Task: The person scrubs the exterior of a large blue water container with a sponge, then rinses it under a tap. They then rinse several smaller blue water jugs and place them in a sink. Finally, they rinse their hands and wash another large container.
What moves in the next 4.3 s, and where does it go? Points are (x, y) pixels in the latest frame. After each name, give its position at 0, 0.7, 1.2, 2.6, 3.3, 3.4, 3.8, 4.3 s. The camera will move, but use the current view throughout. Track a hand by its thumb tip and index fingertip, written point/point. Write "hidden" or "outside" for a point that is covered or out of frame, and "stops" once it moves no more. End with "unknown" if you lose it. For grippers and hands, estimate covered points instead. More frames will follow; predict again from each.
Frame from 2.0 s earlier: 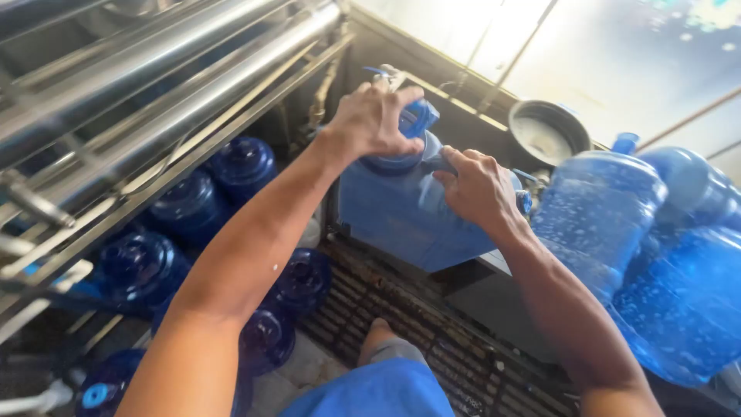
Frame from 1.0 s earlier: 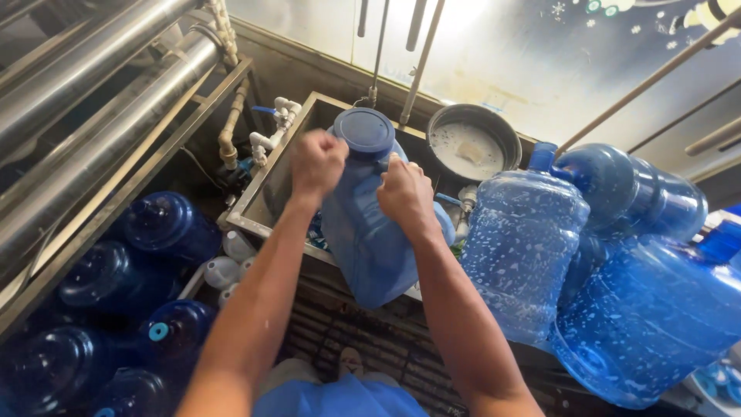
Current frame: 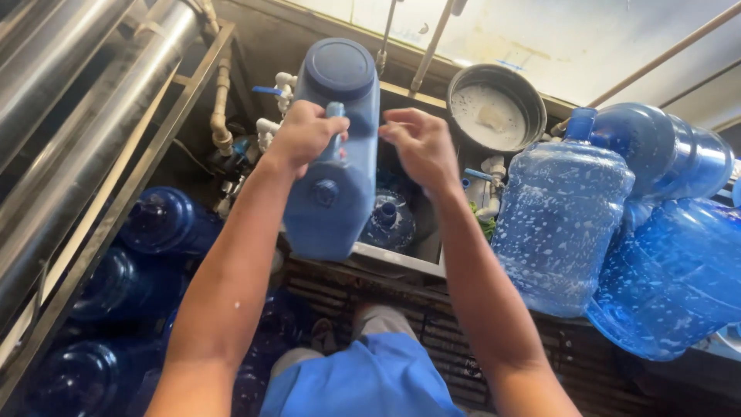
large blue rectangular water container: (332, 162) (328, 130) (321, 130) (302, 164) (302, 168) (304, 171) (327, 177) (308, 177)
round dark blue lid: (339, 66) (346, 70) (350, 70) (356, 71) (383, 113) (374, 133) (408, 111) (367, 109)
soapy sponge: (491, 117) (479, 126) (478, 129) hidden (350, 87) (373, 90) (379, 120) (386, 87)
left hand: (346, 124)/(345, 132) (323, 112)/(309, 105) (321, 109)/(310, 98) (314, 113)/(316, 94) (310, 132)/(331, 109) (314, 136)/(338, 120) (338, 131)/(354, 110) (310, 136)/(326, 113)
right hand: (391, 124)/(388, 114) (463, 111)/(476, 114) (469, 129)/(478, 125) (346, 81)/(338, 68) (348, 94)/(352, 82) (366, 94)/(371, 81) (386, 126)/(398, 105) (371, 96)/(372, 82)

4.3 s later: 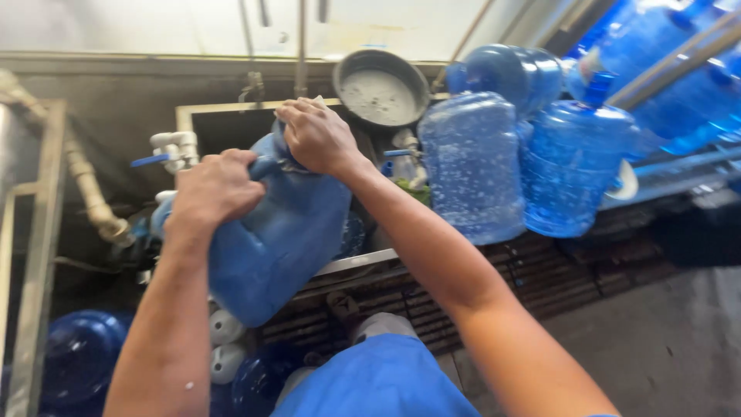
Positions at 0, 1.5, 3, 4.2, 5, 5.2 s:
large blue rectangular water container: (272, 226) (271, 222) (271, 222) (262, 220) stops
round dark blue lid: (296, 137) (322, 155) (301, 125) (287, 117) (283, 116) (277, 118)
soapy sponge: (303, 109) hidden (322, 184) (282, 156) (290, 157) hidden
left hand: (256, 187)/(256, 158) (256, 194)/(265, 166) (244, 165)/(249, 156) (255, 167)/(251, 160) (263, 179)/(254, 174) (255, 172)/(246, 171)
right hand: (291, 123)/(283, 109) (277, 126)/(275, 133) (325, 175)/(333, 149) (284, 155)/(279, 146) (295, 154)/(293, 147) (275, 143)/(272, 138)

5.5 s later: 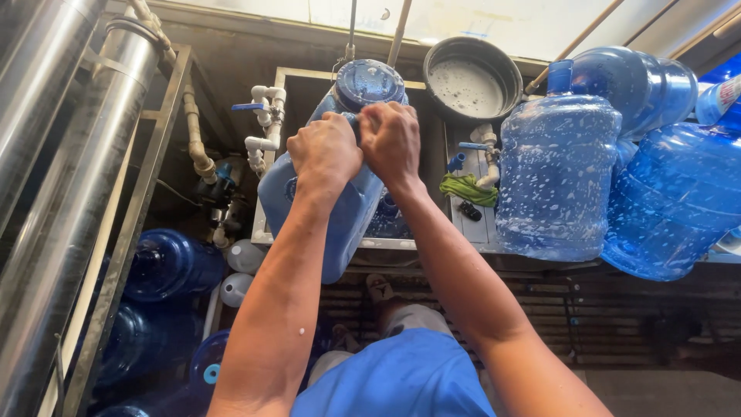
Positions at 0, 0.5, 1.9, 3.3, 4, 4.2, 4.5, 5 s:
large blue rectangular water container: (330, 180) (343, 190) (348, 194) (349, 194) (337, 199) (333, 202) (325, 187) (321, 194)
round dark blue lid: (369, 85) (359, 80) (332, 82) (341, 87) (320, 95) (327, 93) (345, 74) (366, 93)
soapy sponge: hidden hidden (336, 121) (351, 128) (362, 129) (361, 138) (362, 153) (362, 178)
left hand: (349, 146)/(326, 129) (351, 148)/(333, 129) (378, 161)/(354, 154) (381, 165)/(359, 161) (357, 168)/(339, 164) (349, 159)/(338, 157) (335, 130)/(332, 129) (327, 140)/(336, 122)
right hand: (363, 116)/(366, 112) (343, 100)/(358, 94) (327, 113)/(332, 106) (350, 112)/(359, 107) (343, 126)/(348, 121) (355, 132)/(362, 127) (361, 169)/(352, 164) (299, 171)/(315, 168)

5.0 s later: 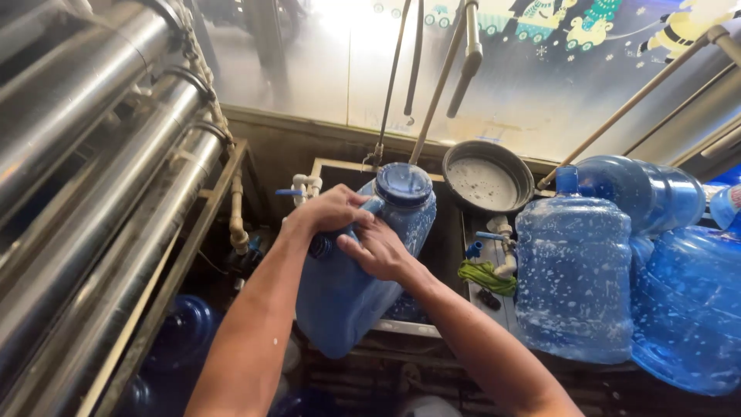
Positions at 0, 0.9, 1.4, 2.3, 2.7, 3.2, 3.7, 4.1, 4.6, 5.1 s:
large blue rectangular water container: (359, 264) (360, 259) (362, 249) (377, 244) (377, 239) (373, 225) (374, 229) (377, 231) stops
round dark blue lid: (404, 182) (392, 172) (395, 172) (410, 168) (398, 168) (399, 156) (398, 158) (397, 162) (399, 167) (400, 167)
soapy sponge: (396, 252) (392, 285) (407, 223) (409, 284) (400, 274) (426, 188) (396, 226) (387, 220) (372, 257) (374, 263)
left hand: (368, 218)/(377, 204) (368, 212)/(374, 197) (368, 208)/(374, 196) (380, 206)/(385, 197) (379, 204)/(377, 190) (378, 194)/(379, 184) (377, 195)/(375, 187) (383, 178)/(375, 182) (383, 184)/(377, 188) (381, 179)/(364, 189)
right hand: (343, 243)/(355, 241) (385, 286)/(398, 273) (403, 228)/(414, 215) (411, 274)/(411, 273) (393, 274)/(406, 261) (429, 183)/(427, 177) (388, 237)/(401, 216) (358, 237)/(380, 213) (347, 284)/(362, 255) (366, 286)/(367, 259)

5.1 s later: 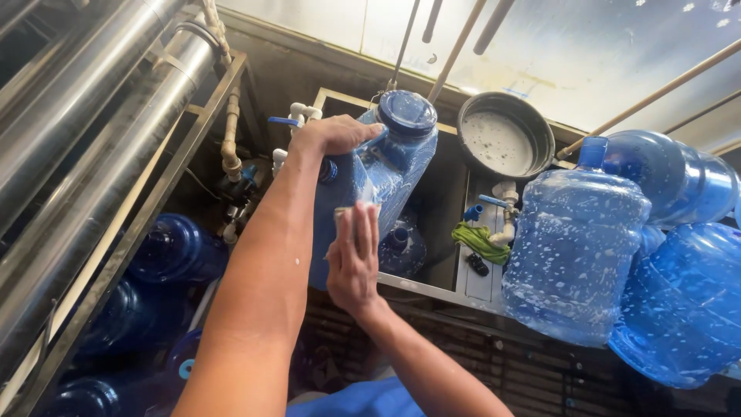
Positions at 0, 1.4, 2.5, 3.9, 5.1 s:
large blue rectangular water container: (367, 188) (360, 204) (358, 215) (375, 182) (335, 197)
round dark blue lid: (406, 112) (416, 128) (429, 152) (431, 200) (326, 203)
soapy sponge: (354, 218) (371, 189) hidden hidden (377, 208)
left hand: (382, 122)/(361, 131) (380, 162)/(368, 156) (362, 174)/(355, 168) (355, 144)/(338, 146) (347, 120)/(347, 142)
right hand: (341, 242)/(347, 212) (357, 214)/(360, 180) (350, 255)/(342, 183) (355, 140)/(373, 144) (360, 233)/(376, 196)

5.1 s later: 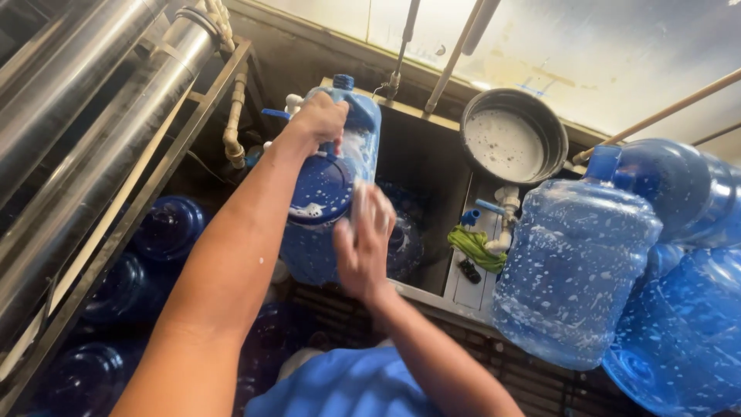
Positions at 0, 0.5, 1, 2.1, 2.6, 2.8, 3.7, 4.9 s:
large blue rectangular water container: (328, 183) (335, 179) (340, 170) (324, 172) (307, 169) (317, 176) (304, 172) (310, 210)
round dark blue lid: (317, 189) (329, 180) (341, 165) (286, 207) (261, 205) (246, 208) (240, 200) (240, 236)
soapy sponge: (361, 199) (378, 182) (375, 202) (359, 175) (330, 150) (362, 235) (340, 132) (303, 170)
left hand: (344, 101)/(343, 125) (357, 100)/(355, 122) (351, 100)/(354, 112) (335, 109)/(329, 131) (304, 106)/(299, 124) (291, 112)/(284, 128) (288, 110)/(282, 127) (309, 127)/(302, 157)
right hand: (341, 225)/(361, 186) (371, 193)/(369, 170) (351, 213)/(370, 186) (360, 181)/(369, 156) (342, 154)/(339, 138) (355, 236)/(364, 222) (338, 137)/(339, 127) (299, 199)/(288, 187)

